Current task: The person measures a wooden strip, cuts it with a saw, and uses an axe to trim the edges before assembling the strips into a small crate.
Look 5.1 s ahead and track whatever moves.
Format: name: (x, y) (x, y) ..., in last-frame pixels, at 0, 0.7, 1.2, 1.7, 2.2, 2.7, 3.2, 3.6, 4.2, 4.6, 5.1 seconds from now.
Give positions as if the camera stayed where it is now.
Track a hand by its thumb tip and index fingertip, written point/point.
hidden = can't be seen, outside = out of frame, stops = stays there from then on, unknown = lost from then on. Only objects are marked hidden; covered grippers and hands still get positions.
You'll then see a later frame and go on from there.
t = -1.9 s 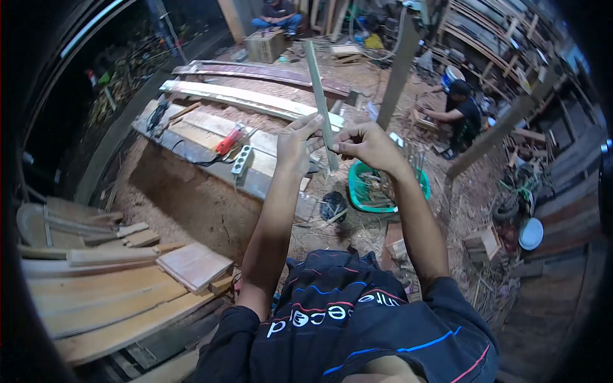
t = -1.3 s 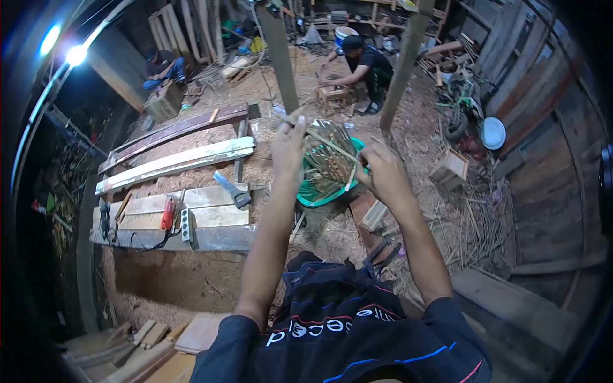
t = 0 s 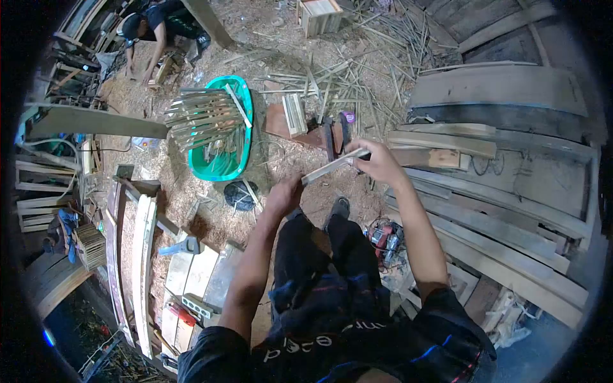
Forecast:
thin bamboo strip: (334, 166) (323, 144) (316, 140) (318, 135) (315, 134) (313, 119) (302, 128) (306, 133) (313, 136) (310, 126) (303, 123)
axe with dark wooden handle: (329, 140) (329, 140) (332, 149) (326, 152) (332, 150) (334, 155) (332, 160) (335, 165) (337, 172) (334, 164) (328, 162)
left hand: (303, 187)/(300, 175) (318, 159)/(320, 156) (315, 154)/(318, 151) (317, 148)/(319, 145) (317, 147)/(319, 146) (324, 133)/(324, 130) (317, 139)/(317, 138) (323, 149)/(322, 146) (327, 156)/(328, 150) (321, 142)/(321, 141) (314, 135)/(314, 133)
right hand: (350, 163)/(349, 151) (324, 149)/(333, 142) (338, 147)/(344, 139) (337, 144)/(338, 142) (340, 144)/(343, 143) (331, 152)/(336, 149) (330, 154)/(334, 152) (333, 149)/(336, 144) (335, 151)/(338, 148) (330, 153)/(333, 150) (324, 157)/(325, 157)

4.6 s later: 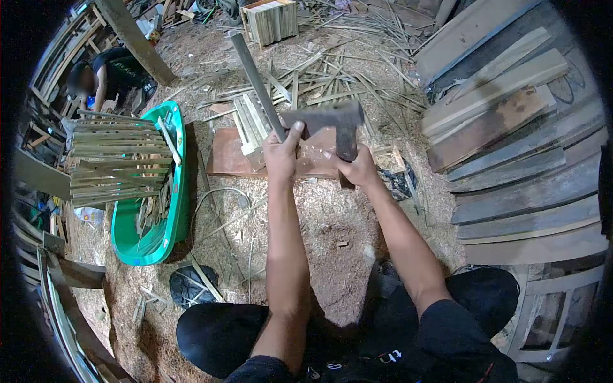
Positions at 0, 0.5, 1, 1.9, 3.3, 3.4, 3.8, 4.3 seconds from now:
thin bamboo strip: (260, 90) (248, 102) (248, 90) (243, 114) (286, 84) (277, 88) (280, 59) (317, 89)
axe with dark wooden handle: (346, 137) (329, 144) (327, 148) (326, 143) (333, 118) (330, 118) (329, 107) (331, 123)
left hand: (298, 125)/(297, 126) (279, 122)/(280, 123) (272, 111)/(276, 116) (278, 117)/(284, 117) (303, 111)/(303, 114) (300, 115)/(300, 116) (293, 94)/(290, 90) (303, 114)/(300, 110)
right hand: (330, 150)/(334, 144) (318, 166)/(321, 166) (320, 172)/(326, 175) (314, 160)/(319, 151) (321, 124)/(324, 122) (319, 125)/(323, 123) (316, 116)/(318, 116) (315, 132)/(319, 123)

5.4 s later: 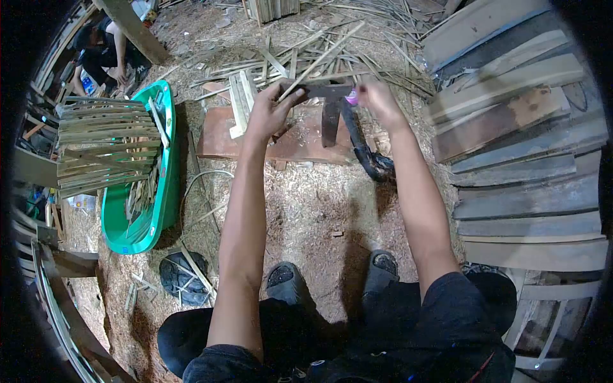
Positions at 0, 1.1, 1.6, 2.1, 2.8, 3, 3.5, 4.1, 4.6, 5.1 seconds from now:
thin bamboo strip: (320, 61) (310, 58) (335, 61) (335, 68) (341, 77) (343, 79) (336, 77) (340, 77) (322, 74) (249, 79)
axe with dark wooden handle: (331, 113) (326, 104) (333, 105) (333, 112) (337, 114) (332, 114) (335, 112) (337, 113) (334, 111) (300, 110)
machete with dark handle: (354, 131) (359, 67) (362, 41) (351, 76) (356, 83) (367, 49) (365, 79) (363, 78) (376, 77) (370, 133)
left hand: (300, 92)/(299, 89) (298, 94)/(299, 88) (312, 93)/(312, 88) (310, 99)/(313, 91) (319, 104)/(321, 95) (318, 106)/(320, 97) (312, 104)/(312, 98) (315, 104)/(315, 96) (310, 101)/(309, 94) (264, 106)/(266, 107)
right hand: (362, 80)/(353, 84) (365, 94)/(375, 79) (381, 76)/(380, 66) (376, 95)/(378, 85) (376, 99)/(376, 89) (385, 79)/(385, 72) (383, 98)/(385, 87) (388, 99)/(387, 84) (381, 110)/(386, 101) (367, 155)/(368, 157)

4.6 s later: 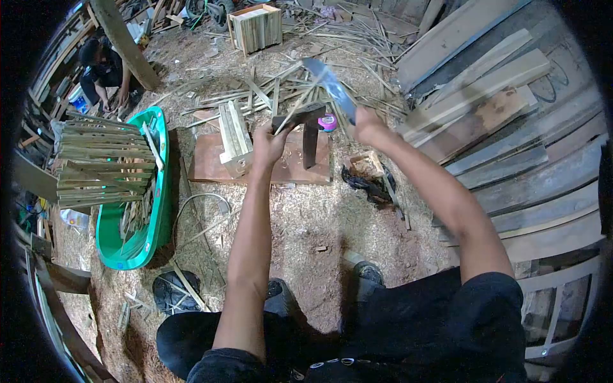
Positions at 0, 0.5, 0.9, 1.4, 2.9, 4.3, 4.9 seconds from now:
thin bamboo strip: (300, 101) (237, 108) (232, 111) (238, 104) (295, 161) (248, 117) (240, 126)
axe with dark wooden handle: (310, 134) (282, 135) (283, 140) (309, 151) (338, 157) (324, 183) (324, 183)
machete with dark handle: (345, 101) (345, 151) (343, 156) (315, 139) stops
small narrow slatted crate: (235, 137) (235, 137) (235, 137) (235, 137) (235, 137) (230, 126) (220, 127)
left hand: (290, 126)/(289, 120) (250, 132)/(252, 133) (248, 138)/(248, 140) (267, 132)/(269, 137) (293, 169)/(298, 169) (242, 139)/(236, 144) (244, 150)/(233, 146)
right hand: (352, 130)/(357, 122) (343, 173)/(344, 175) (341, 177)/(350, 165) (301, 169)/(306, 162) (335, 163)/(345, 175) (251, 138)/(250, 139) (250, 148)/(249, 149)

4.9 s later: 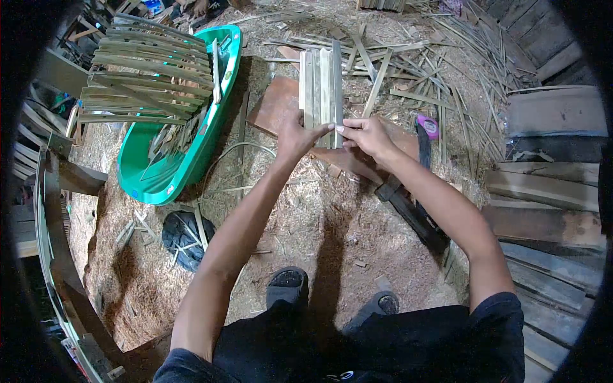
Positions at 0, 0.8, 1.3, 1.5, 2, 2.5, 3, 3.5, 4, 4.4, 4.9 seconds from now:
thin bamboo strip: (337, 94) (339, 98) (338, 100) (338, 99) (338, 104) (338, 105) (338, 110) (340, 111) (341, 117) stops
left hand: (331, 127)/(318, 114) (332, 125)/(319, 121) (334, 129)/(321, 122) (333, 130)/(320, 123) (334, 136)/(320, 127) (333, 141)/(319, 133) (333, 146)/(318, 140) (331, 118)/(329, 110) (335, 123)/(330, 113) (337, 124)/(331, 111) (338, 125)/(330, 108)
right hand: (339, 127)/(337, 125) (339, 135)/(338, 130) (337, 138)/(337, 134) (338, 140)/(335, 136) (336, 145)/(336, 142) (336, 150)/(338, 144) (338, 156)/(336, 151) (338, 156)/(336, 151) (343, 160)/(340, 151) stops

